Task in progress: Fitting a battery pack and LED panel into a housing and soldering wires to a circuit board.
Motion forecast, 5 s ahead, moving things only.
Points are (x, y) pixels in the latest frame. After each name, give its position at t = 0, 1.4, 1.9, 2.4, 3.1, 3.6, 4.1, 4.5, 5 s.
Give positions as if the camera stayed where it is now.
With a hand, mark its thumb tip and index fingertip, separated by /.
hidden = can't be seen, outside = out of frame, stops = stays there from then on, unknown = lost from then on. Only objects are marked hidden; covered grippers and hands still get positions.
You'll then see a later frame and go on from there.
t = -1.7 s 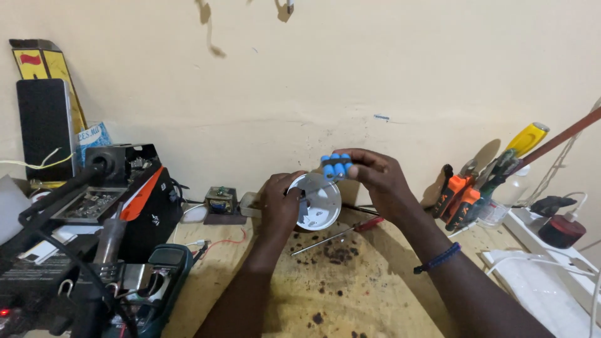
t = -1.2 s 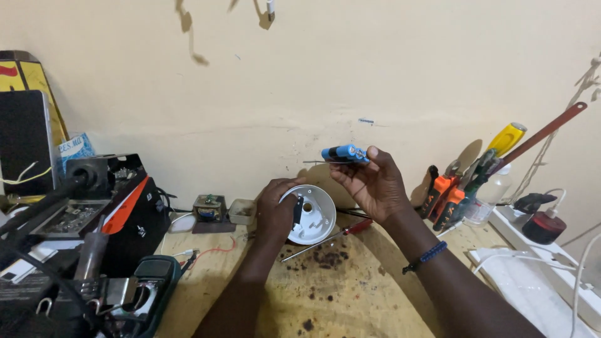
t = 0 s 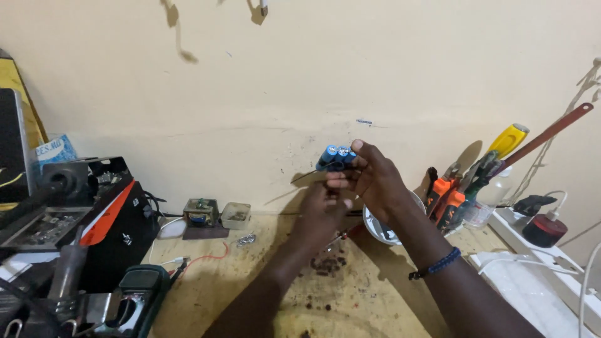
blue three-cell battery pack: (336, 159) (303, 191) (297, 195) (293, 192) (288, 192) (289, 194) (289, 194) (290, 192) (292, 187)
short black wire: (308, 174) (286, 202) (274, 193) (314, 186) (339, 174) (339, 183) (341, 180) stops
left hand: (351, 203)/(342, 182) (294, 184)/(302, 175) (282, 184)/(287, 180) (273, 181)/(280, 179) (288, 188)/(280, 181) (282, 184)/(283, 185) (282, 184)/(283, 188) (275, 180)/(283, 185) (273, 179)/(283, 183)
right hand: (354, 144)/(347, 170) (313, 178)/(305, 192) (302, 201)/(311, 181) (318, 193)/(315, 182) (320, 185)/(310, 186) (311, 199)/(307, 192) (311, 193)/(308, 188) (308, 200)/(306, 190) (312, 195)/(312, 187)

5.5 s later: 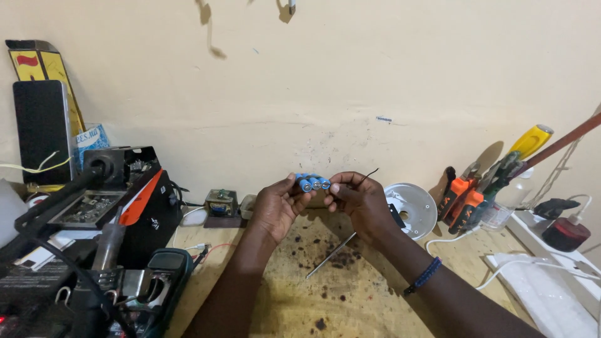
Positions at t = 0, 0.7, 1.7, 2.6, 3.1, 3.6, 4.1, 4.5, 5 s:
blue three-cell battery pack: (313, 182) (313, 183) (306, 178) (310, 201) (311, 200) (316, 204) (321, 207) (319, 224) (319, 224)
short black wire: (364, 177) (364, 178) (359, 178) (344, 173) (331, 196) hidden hidden hidden hidden
short red wire: (221, 244) (221, 244) (221, 244) (221, 244) (221, 244) (221, 244) (221, 244) (295, 163) (338, 197)
left hand: (293, 176)/(302, 180) (298, 173)/(304, 176) (296, 173)/(296, 168) (307, 201)/(307, 184) (306, 199)/(301, 186) (292, 216)/(286, 207) (333, 216)/(321, 197) (326, 195)/(325, 190) (321, 189)/(319, 171)
right hand: (332, 187)/(331, 181) (331, 187)/(330, 182) (327, 195)/(324, 191) (336, 179)/(329, 179) (342, 171)/(338, 169) (273, 198)/(269, 197) (239, 223)/(239, 225) (319, 165)/(316, 167) (336, 186)/(332, 185)

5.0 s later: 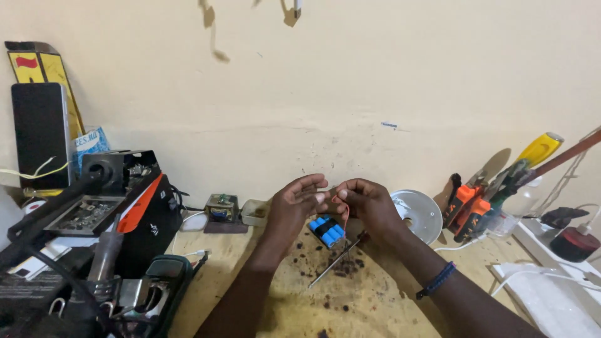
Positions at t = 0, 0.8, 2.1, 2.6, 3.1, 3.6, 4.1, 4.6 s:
short red wire: (342, 205) (312, 195) (292, 171) (291, 169) (319, 186) (320, 192) (321, 193) (323, 195)
left hand: (324, 196)/(322, 177) (308, 176)/(316, 177) (297, 177)/(303, 176) (297, 175)/(303, 172) (317, 190)/(319, 193) (316, 197)/(319, 186) (316, 196)/(318, 195) (323, 201)/(323, 201)
right hand: (340, 193)/(335, 191) (325, 207)/(323, 209) (315, 217)/(314, 224) (320, 205)/(320, 225) (336, 190)/(333, 180) (333, 192)/(330, 188) (330, 196)/(329, 190) (327, 196)/(329, 194)

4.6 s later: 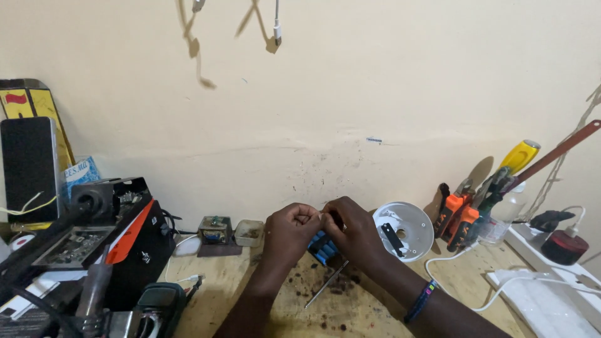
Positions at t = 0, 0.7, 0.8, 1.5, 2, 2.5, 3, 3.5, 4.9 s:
black corded soldering iron: (58, 224) (58, 224) (58, 224) (58, 224) (58, 224) (58, 224) (58, 224) (58, 224) (306, 127)
right hand: (324, 213)/(325, 211) (325, 216)/(322, 218) (320, 216)/(319, 219) (334, 205)/(325, 205) (327, 215)/(327, 210) (330, 215)/(327, 214) (328, 212)/(327, 214) (330, 195)/(331, 204) (318, 110)/(311, 113)

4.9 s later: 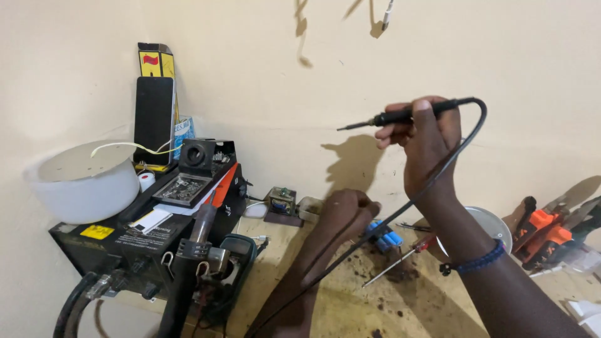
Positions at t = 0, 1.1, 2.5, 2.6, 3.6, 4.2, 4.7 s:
black corded soldering iron: (399, 115) (336, 195) (342, 205) (344, 205) (339, 200) (339, 197) (359, 186)
left hand: (380, 206)/(375, 209) (270, 199)/(271, 205) (269, 205)/(270, 211) (270, 205)/(271, 211) stops
right hand: (422, 99)/(411, 101) (315, 198)/(326, 196) (327, 199)/(332, 208) (329, 203)/(333, 212) (324, 207)/(325, 199) (322, 204)/(323, 202) (347, 187)/(347, 185)

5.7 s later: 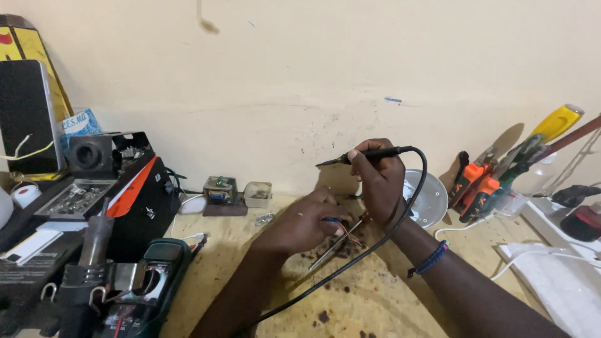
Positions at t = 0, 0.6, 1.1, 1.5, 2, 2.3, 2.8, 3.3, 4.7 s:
short red wire: (346, 232) (272, 154) (273, 181) (274, 202) (283, 193) (282, 191) (286, 198) (289, 193) (288, 188)
black corded soldering iron: (366, 155) (355, 160) (339, 169) (330, 174) (309, 176) (308, 177) (310, 177) (309, 178) (315, 176)
small coil of silver solder wire: (265, 219) (265, 219) (268, 218) (283, 209) (298, 198) (299, 198) (300, 201) (304, 197) (299, 192)
left hand: (340, 229)/(345, 221) (266, 164)/(275, 157) (267, 217)/(250, 209) (280, 212)/(277, 208) (298, 204)/(303, 194) (300, 205)/(303, 190) (297, 208)/(300, 192) (294, 201)/(297, 192) (285, 188)/(294, 186)
right hand: (352, 151)/(356, 152) (342, 154)/(348, 156) (324, 162)/(334, 164) (311, 185)/(309, 178) (309, 189)/(296, 175) (310, 190)/(296, 175) (310, 194)/(299, 178) (308, 194)/(300, 178) (310, 186)/(304, 174)

